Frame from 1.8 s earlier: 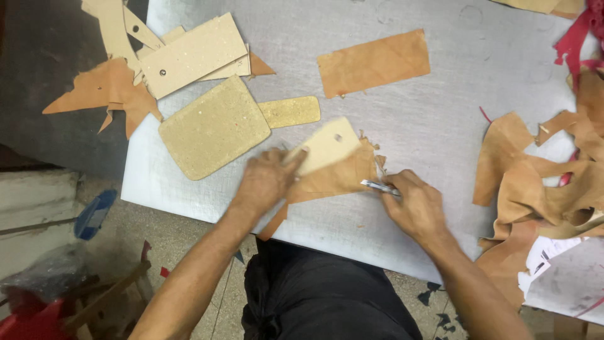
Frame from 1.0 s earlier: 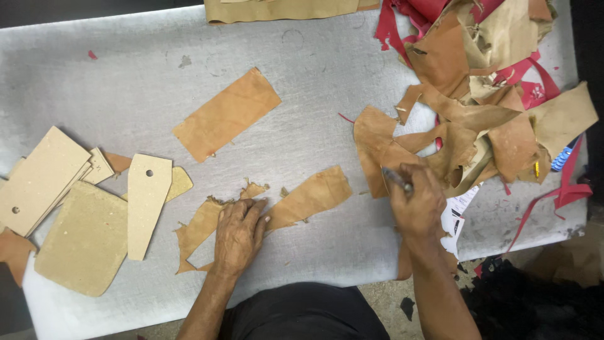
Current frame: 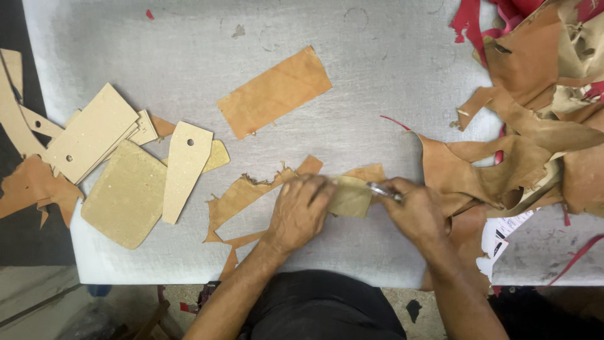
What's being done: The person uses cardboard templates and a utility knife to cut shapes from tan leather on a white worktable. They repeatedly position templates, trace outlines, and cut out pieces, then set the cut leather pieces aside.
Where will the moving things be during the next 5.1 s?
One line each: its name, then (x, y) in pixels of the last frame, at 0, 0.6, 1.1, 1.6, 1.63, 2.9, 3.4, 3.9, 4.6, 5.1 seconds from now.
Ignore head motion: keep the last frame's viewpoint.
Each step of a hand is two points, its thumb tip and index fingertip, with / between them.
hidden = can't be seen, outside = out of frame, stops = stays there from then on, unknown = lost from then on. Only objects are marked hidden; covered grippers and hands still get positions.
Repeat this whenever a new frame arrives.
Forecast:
metal utility knife: (385, 191) (371, 179) (437, 101) hidden hidden (306, 183) hidden hidden hidden (355, 180)
tapered cardboard template with hole: (186, 168) (186, 168) (186, 168) (186, 168) (186, 168) outside outside hidden hidden hidden
tapered tan leather cutout: (345, 196) (335, 199) (363, 147) hidden hidden hidden hidden hidden hidden hidden
ragged leather offcut with cut-out opening: (241, 196) (238, 194) (238, 194) (238, 194) (238, 194) (253, 219) hidden hidden (318, 285) hidden
large rounded cardboard template: (126, 195) (126, 195) (126, 195) (126, 195) (126, 195) (126, 195) (126, 195) (126, 195) (126, 195) (133, 180)
left hand: (325, 200)/(330, 182) (315, 203)/(306, 185) (334, 142)/(336, 137) (223, 41)/(212, 22) (207, 68)/(196, 51) outside outside outside (206, 238)/(198, 224) (211, 192)/(200, 164)
right hand: (380, 190)/(383, 180) (375, 183)/(383, 172) (413, 98)/(412, 76) unknown

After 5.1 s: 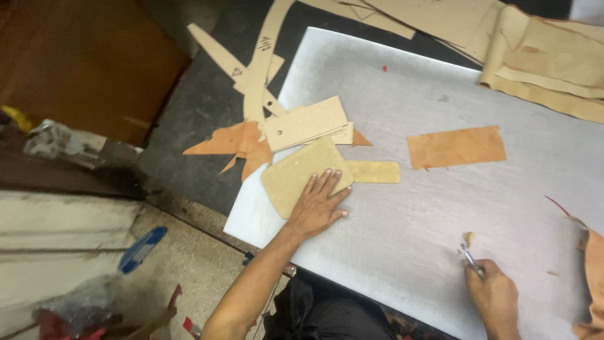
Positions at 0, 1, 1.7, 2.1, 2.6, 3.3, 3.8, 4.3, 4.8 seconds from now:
metal utility knife: (472, 261) outside (514, 312) (470, 250) (410, 242) (360, 242) (400, 267) (385, 246) (460, 262)
large rounded cardboard template: (304, 176) (305, 131) stops
long tapered tan leather strip: hidden outside (455, 256) (400, 246) (393, 246) (407, 250) (411, 253) (422, 252) (407, 253)
small pointed leather offcut: hidden hidden hidden hidden hidden hidden (335, 213) (293, 194) (293, 194)
left hand: (347, 213)/(348, 187) outside/(493, 331) (414, 214)/(408, 193) (334, 224)/(336, 216) (341, 237)/(343, 224) (356, 227)/(351, 221) (334, 217)/(328, 217) (356, 247)/(357, 235) (353, 246)/(351, 234)
right hand: (465, 269)/(471, 271) outside (501, 315)/(502, 288) (468, 262)/(476, 254) (425, 259)/(420, 243) (355, 250)/(360, 245) (402, 270)/(400, 265) (373, 246)/(366, 234) (448, 260)/(438, 250)

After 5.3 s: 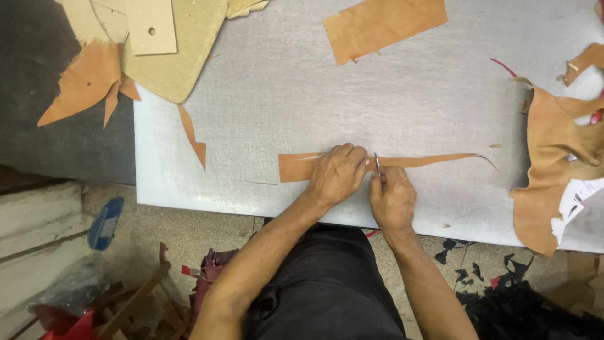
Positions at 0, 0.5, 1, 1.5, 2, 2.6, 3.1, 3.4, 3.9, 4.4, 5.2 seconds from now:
metal utility knife: (378, 169) (380, 188) (418, 217) (407, 199) (399, 194) (503, 217) (403, 261) (410, 171) (418, 126) (443, 124) (501, 129)
long tapered tan leather strip: (349, 165) (349, 167) (317, 166) (349, 186) (390, 184) outside stops
small pointed leather offcut: (193, 138) (193, 138) (193, 138) (193, 138) (184, 120) (404, 189) stops
long ragged tan leather piece with hole: (549, 156) (549, 156) (549, 156) (549, 156) (549, 156) (541, 157) (511, 183) (288, 74) (278, 133) (322, 142) (344, 141)
left hand: (362, 163)/(357, 161) (366, 164)/(361, 160) (362, 163)/(355, 161) (392, 149)/(391, 145) (198, 116)/(150, 107) (494, 215)/(480, 204) (510, 102)/(510, 104) outside (243, 192)/(224, 177) (299, 125)/(292, 120) (296, 113)/(287, 111)
right hand: (377, 176)/(380, 172) (381, 195)/(383, 193) (413, 224)/(415, 218) (396, 198)/(406, 180) (411, 203)/(414, 199) (488, 216)/(490, 219) (382, 270)/(394, 262) (386, 178)/(387, 168) (408, 137)/(418, 136) (431, 132)/(444, 129) (299, 189)/(302, 142)

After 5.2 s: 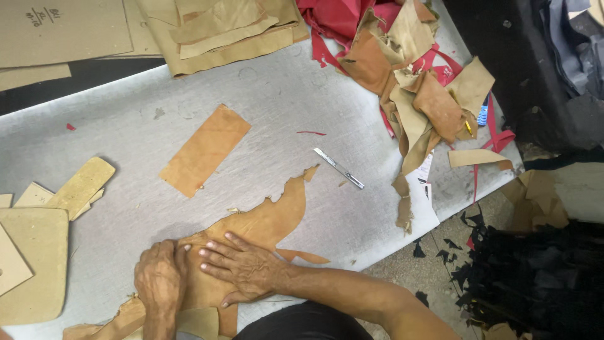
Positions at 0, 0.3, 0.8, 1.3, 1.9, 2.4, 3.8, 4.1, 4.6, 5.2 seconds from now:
long ragged tan leather piece with hole: (231, 247) (223, 254) (219, 250) (209, 263) (225, 252) (217, 258) (220, 255) (219, 258) (222, 254) (224, 251)
left hand: (184, 246)/(175, 249) (180, 238)/(172, 244) (183, 236)/(175, 240) (209, 310)/(200, 304) (204, 249)/(197, 246) (197, 232)/(187, 234) (268, 256)/(242, 221) (267, 266)/(252, 225) (267, 249)/(249, 217) (270, 257)/(256, 222)
right hand: (224, 307)/(204, 265) (221, 307)/(203, 262) (287, 233)/(288, 193) (290, 229)/(288, 193) (295, 222)/(292, 193) (236, 284)/(231, 237) (293, 214)/(291, 185) (301, 205)/(297, 184) (291, 206)/(293, 189) (293, 208)/(296, 188)

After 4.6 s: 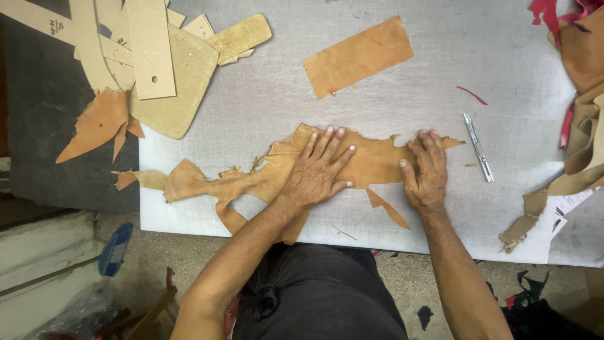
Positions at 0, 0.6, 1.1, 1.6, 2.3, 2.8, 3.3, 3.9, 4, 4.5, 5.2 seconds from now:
long ragged tan leather piece with hole: (311, 166) (315, 164) (327, 165) (323, 174) (317, 164) (314, 164) (310, 158) (306, 158) (305, 156) (307, 156) (123, 141)
large tan leather piece: (593, 133) (593, 133) (593, 133) (593, 133) (593, 133) (593, 133) hidden hidden hidden hidden outside
left hand: (354, 186)/(352, 147) (354, 194)/(358, 155) (359, 157)/(358, 130) (360, 162)/(352, 133) (308, 99)/(305, 79) (305, 88)/(298, 64) (271, 136)/(264, 131) (305, 118)/(292, 115) (306, 117)/(294, 113) (250, 177)/(238, 164) (164, 140)/(151, 131)
right hand: (399, 159)/(409, 144) (396, 163)/(412, 145) (395, 164)/(419, 141) (398, 167)/(421, 149) (406, 160)/(429, 143) (430, 157)/(444, 147) (408, 157)/(414, 144) (301, 203)/(302, 162) (302, 202)/(302, 161) (338, 181)/(335, 155) (590, 149)/(589, 157)

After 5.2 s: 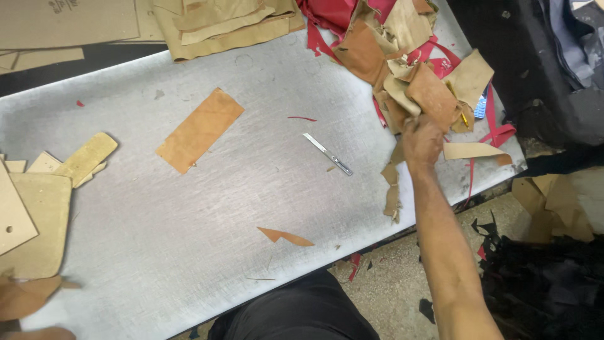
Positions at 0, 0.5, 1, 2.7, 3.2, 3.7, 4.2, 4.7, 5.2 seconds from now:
large tan leather piece: (429, 96) (213, 114) (180, 234) (288, 285) (202, 252) (230, 237) (265, 246) (232, 258) (232, 259)
left hand: (50, 282)/(32, 281) (298, 293)/(301, 250) (190, 336)/(192, 317) (148, 334)/(150, 322) outside (118, 326)/(100, 328) (155, 282)/(135, 290) (188, 265)/(168, 265) (161, 246)/(148, 248)
right hand: (411, 119)/(416, 123) (233, 196)/(210, 183) (290, 213)/(288, 202) (393, 159)/(392, 142) (292, 208)/(289, 189) (328, 175)/(344, 165) (408, 203)/(415, 201) (278, 291)/(276, 260) (272, 197)/(273, 163)

